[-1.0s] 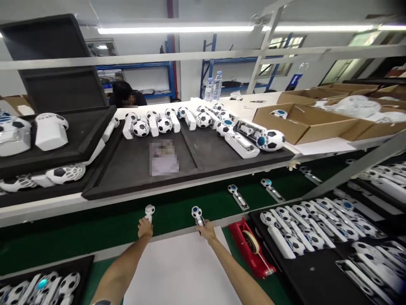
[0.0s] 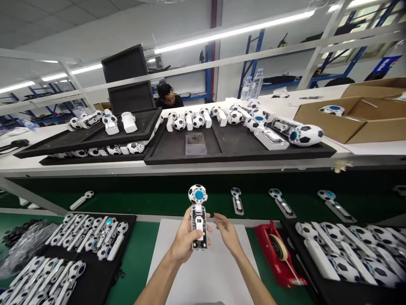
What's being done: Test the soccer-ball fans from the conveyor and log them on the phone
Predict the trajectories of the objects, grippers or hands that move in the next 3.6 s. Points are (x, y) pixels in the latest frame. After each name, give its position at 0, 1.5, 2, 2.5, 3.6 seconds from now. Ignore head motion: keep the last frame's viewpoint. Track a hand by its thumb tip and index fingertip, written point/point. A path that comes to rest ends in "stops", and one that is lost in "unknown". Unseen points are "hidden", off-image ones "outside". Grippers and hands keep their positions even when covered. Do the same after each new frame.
soccer-ball handheld fan: (199, 217) (215, 266) (209, 262) (206, 261) hidden
left hand: (205, 230)/(200, 207) outside/(214, 236) outside/(213, 237) (217, 287)/(210, 235) unknown
right hand: (216, 218)/(214, 214) (237, 268)/(216, 233) (240, 261)/(220, 232) (248, 252)/(232, 234) (214, 240)/(209, 237)

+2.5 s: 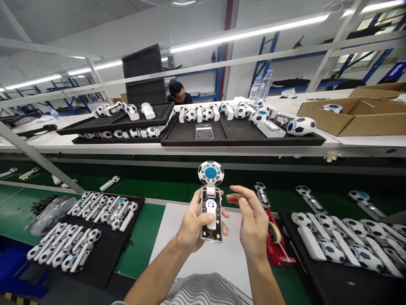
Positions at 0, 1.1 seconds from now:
right hand: (242, 196)/(232, 189) (216, 201)/(212, 202)

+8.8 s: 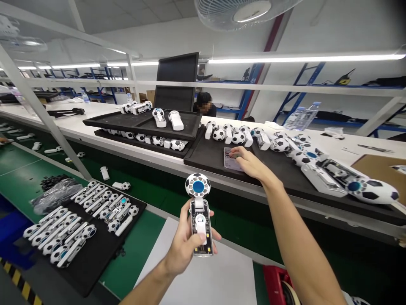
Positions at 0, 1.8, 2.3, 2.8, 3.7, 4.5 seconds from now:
soccer-ball handheld fan: (200, 214) (200, 202) (199, 185) (199, 175) (225, 199) (225, 199)
soccer-ball handheld fan: (121, 186) (121, 186) (121, 186) (121, 186) hidden (169, 149)
left hand: (206, 231)/(198, 201) (186, 224)/(185, 227) unknown
right hand: (238, 159)/(230, 152) (252, 172)/(242, 165) (253, 170)/(246, 163) (241, 167)/(233, 157) (246, 168)/(240, 157) (238, 168)/(231, 158)

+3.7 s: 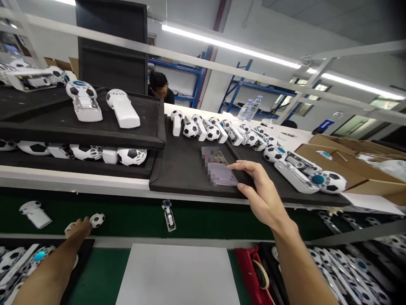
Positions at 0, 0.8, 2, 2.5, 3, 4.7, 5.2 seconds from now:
right hand: (240, 183)/(232, 168) (231, 185)/(219, 171) (230, 183)/(219, 170) (230, 183)/(220, 168) (238, 182)/(230, 171) (247, 190)/(239, 176) (250, 188)/(241, 170)

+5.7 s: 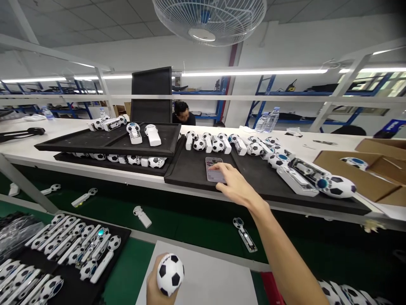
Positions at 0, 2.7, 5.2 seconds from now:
soccer-ball handheld fan: (170, 276) (201, 295) hidden
left hand: (179, 269)/(171, 256) outside/(199, 292) unknown
right hand: (219, 183)/(211, 171) (218, 183)/(211, 171) (229, 177)/(225, 169)

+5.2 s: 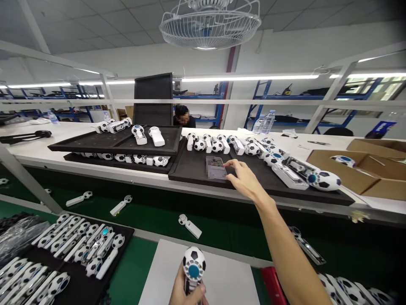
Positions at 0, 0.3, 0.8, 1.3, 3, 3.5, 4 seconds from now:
soccer-ball handheld fan: hidden (184, 246) (178, 237) (193, 222) outside outside outside
soccer-ball handheld fan: (190, 226) (190, 226) (190, 226) hidden hidden hidden (206, 275)
right hand: (228, 174)/(224, 166) (228, 177)/(225, 168) (227, 173)/(223, 168) (203, 258)/(192, 236) unknown

